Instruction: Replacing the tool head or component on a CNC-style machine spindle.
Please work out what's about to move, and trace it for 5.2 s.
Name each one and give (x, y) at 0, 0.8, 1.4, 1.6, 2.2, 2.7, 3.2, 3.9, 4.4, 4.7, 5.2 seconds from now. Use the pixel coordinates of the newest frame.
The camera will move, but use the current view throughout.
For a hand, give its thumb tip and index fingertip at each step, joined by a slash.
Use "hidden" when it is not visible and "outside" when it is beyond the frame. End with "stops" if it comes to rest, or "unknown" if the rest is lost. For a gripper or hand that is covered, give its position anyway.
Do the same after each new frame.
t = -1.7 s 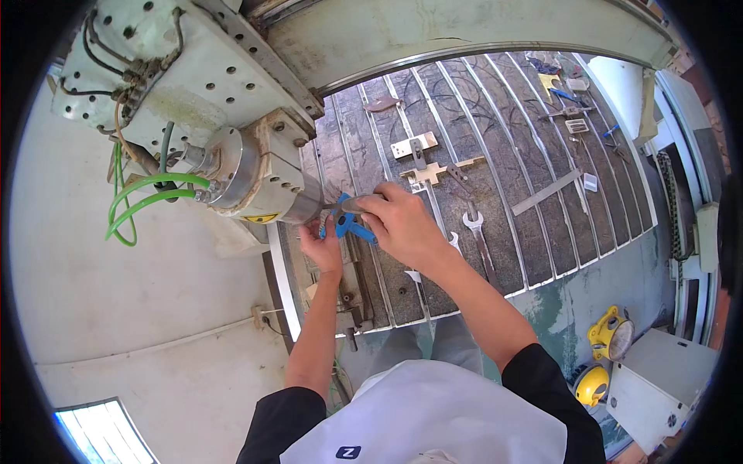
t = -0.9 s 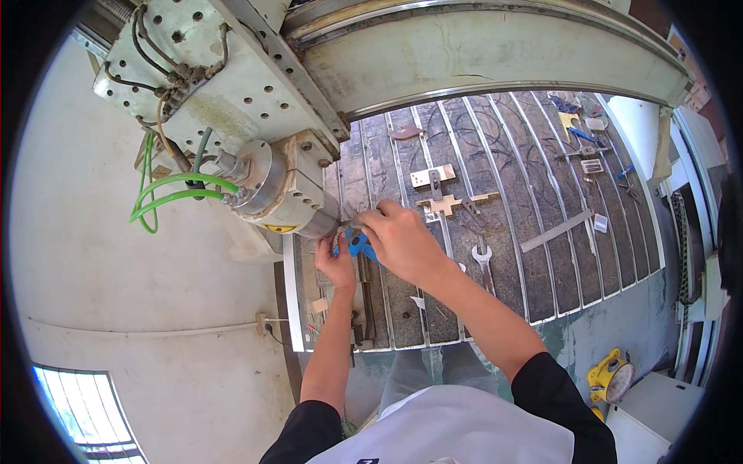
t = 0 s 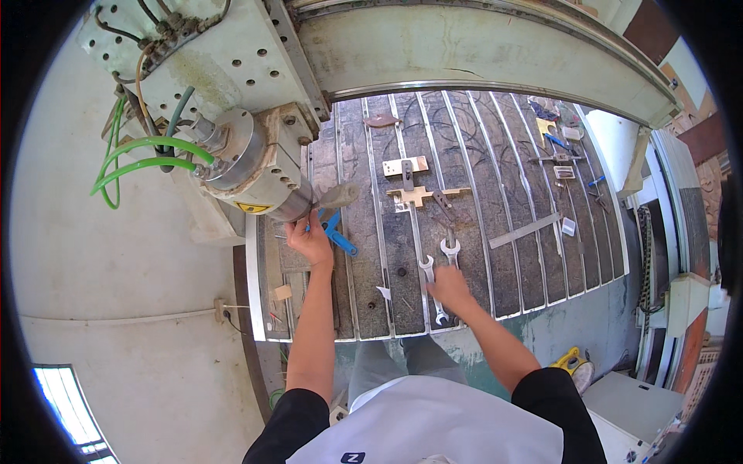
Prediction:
silver open-end wrench: (435, 291) (423, 227) (403, 213) (406, 221) (417, 215) (408, 217) (414, 217) (391, 218) (416, 207) (405, 214) (388, 219)
gray-handled chisel-like tool: (334, 198) (349, 197) stops
right hand: (430, 284)/(439, 278) (432, 239)/(429, 237) (413, 224)/(412, 220) (411, 227)/(411, 222) (417, 226)/(416, 223) (414, 225)/(414, 228) (418, 230)/(416, 229) (414, 229)/(413, 231) (414, 224)/(414, 222) (408, 230)/(407, 226) (410, 231)/(409, 232)

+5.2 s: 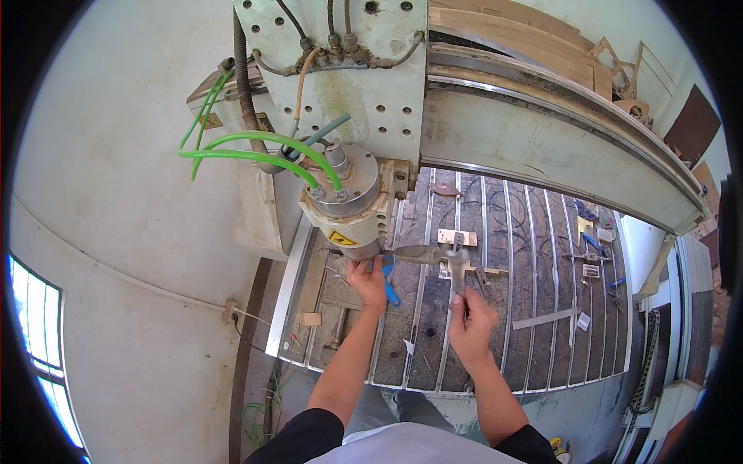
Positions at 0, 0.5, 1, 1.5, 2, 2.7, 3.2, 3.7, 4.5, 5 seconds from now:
silver open-end wrench: (459, 282) (500, 288) (488, 278) (461, 244) (461, 253) (455, 246) (447, 239) (455, 245) (451, 242) (501, 231)
gray-handled chisel-like tool: (411, 254) (411, 249) (412, 248) (417, 252) (421, 255) (421, 251) (413, 247) (398, 243) stops
left hand: (379, 258)/(374, 253) (379, 259)/(373, 253) (379, 257)/(373, 252) (369, 260)/(360, 253) (367, 255)/(360, 247) (362, 253)/(355, 244) (372, 259)/(367, 251) (372, 254)/(368, 250) stops
right hand: (467, 297)/(464, 297) (482, 300)/(482, 299) (466, 285)/(471, 277) (430, 250)/(439, 243) (434, 256)/(444, 249) (429, 249)/(436, 244) (419, 248)/(428, 240) (459, 262)/(453, 258) (464, 248)/(460, 252) (499, 241)/(488, 244)

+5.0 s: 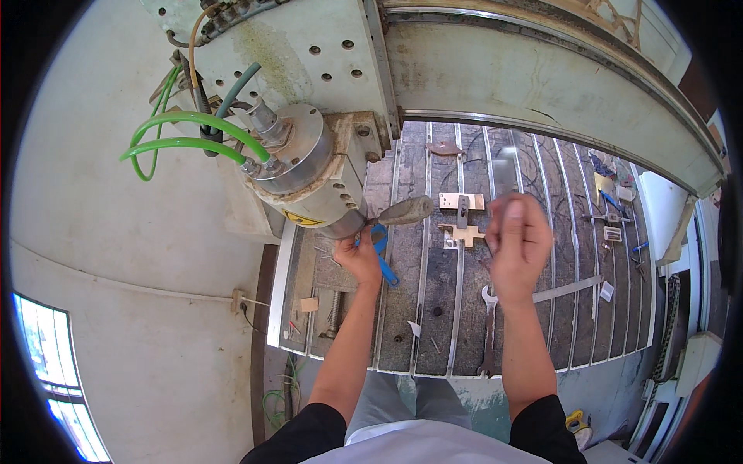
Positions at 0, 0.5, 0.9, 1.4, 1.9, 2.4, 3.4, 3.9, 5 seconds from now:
silver open-end wrench: (506, 191) (536, 208) (508, 216) (445, 212) (463, 200) (480, 187) (442, 204) (448, 201) (443, 191)
gray-handled chisel-like tool: (398, 213) (396, 217) (396, 214) (396, 206) (400, 198) (399, 198) (392, 201) (393, 201) (408, 217)
right hand: (504, 205)/(491, 209) (539, 209)/(509, 225) (501, 215)/(486, 230) (474, 213)/(469, 228) (473, 208)/(469, 227) (497, 197)/(479, 212) (462, 204)/(459, 222) (467, 201)/(461, 217) (408, 219)/(421, 210)

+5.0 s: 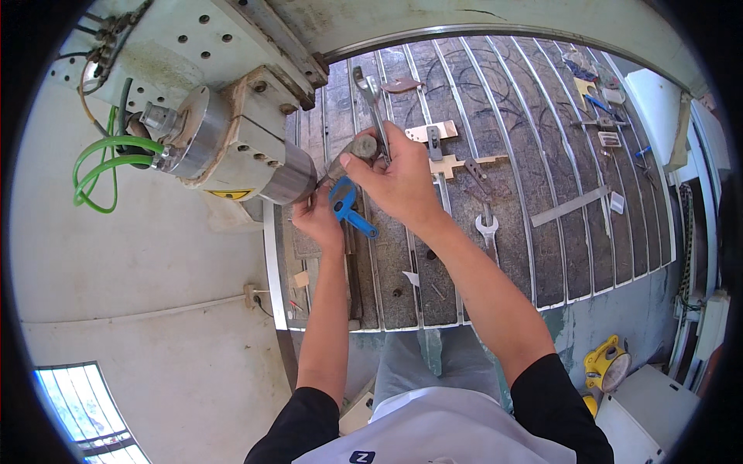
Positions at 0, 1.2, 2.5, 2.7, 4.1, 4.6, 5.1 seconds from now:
silver open-end wrench: (378, 119) (505, 216) (485, 290) (473, 273) (406, 211) (412, 211) (408, 200)
gray-handled chisel-like tool: (347, 159) (441, 215) (446, 256) (425, 241) (348, 202) (352, 202) (349, 195)
right hand: (346, 161)/(362, 147) (471, 220)/(479, 208) (481, 281)/(486, 260) (459, 263)/(468, 238) (361, 215)/(380, 185) (366, 216)/(389, 185) (362, 210)/(382, 180)

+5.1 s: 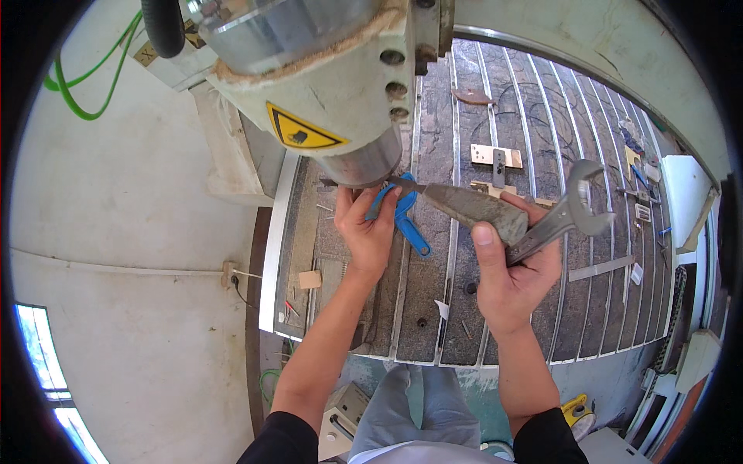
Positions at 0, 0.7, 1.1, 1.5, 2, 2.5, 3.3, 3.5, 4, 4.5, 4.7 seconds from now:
silver open-end wrench: (540, 234) (592, 180) (577, 201) (544, 214) (568, 223) (554, 223) (524, 151) (562, 184) (551, 264) (497, 300) (480, 313)
gray-handled chisel-like tool: (460, 204) (444, 185) (457, 192) (461, 193) (461, 193) (464, 192) (456, 156) (485, 180) (531, 317) (538, 289) (538, 289)
small dark metal collet with bit: hidden hidden hidden hidden hidden hidden hidden hidden (436, 255) (468, 295) (445, 308)
left hand: (391, 191)/(384, 179) (391, 185)/(381, 174) (395, 190)/(388, 179) (395, 188)/(391, 178) (396, 189)/(389, 179) (397, 189)/(389, 179) (393, 190)/(382, 181) (385, 197)/(372, 186) (439, 259)/(433, 243) (468, 296)/(468, 289) (451, 306)/(448, 300)
right hand: (476, 229)/(507, 198) (572, 199)/(555, 189) (564, 218)/(561, 225) (548, 229)/(548, 241) (567, 240)/(561, 253) (582, 256)/(574, 264) (460, 166)/(474, 142) (508, 184)/(517, 169) (539, 280)/(546, 284) (485, 311)/(490, 310) (474, 326)/(478, 327)

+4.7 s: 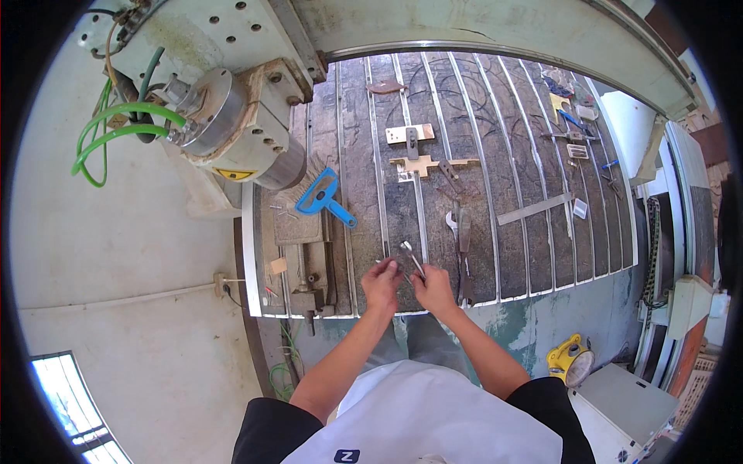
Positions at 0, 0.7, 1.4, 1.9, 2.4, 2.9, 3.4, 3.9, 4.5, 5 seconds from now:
silver open-end wrench: (418, 264) (455, 321) (461, 425) (460, 457) outside (611, 460) outside stops
small dark metal collet with bit: (389, 266) (383, 313) (517, 409) (563, 435) (596, 452) (617, 451) (635, 448) (630, 456) outside (625, 463)
left hand: (393, 263)/(391, 259) (384, 315)/(384, 310) (486, 339)/(482, 331) (560, 438)/(558, 436) (593, 456)/(593, 454) (625, 455)/(631, 449) (635, 448)/(637, 444) (635, 450)/(634, 447) (628, 457)/(628, 456) (630, 457)/(629, 456)
right hand: (415, 276)/(419, 277) (454, 334)/(461, 330) (393, 435)/(390, 437) (461, 457)/(458, 456) outside outside/(605, 463) (634, 452)/(637, 450) (630, 455)/(635, 452) outside/(631, 462) (625, 463)/(629, 460)

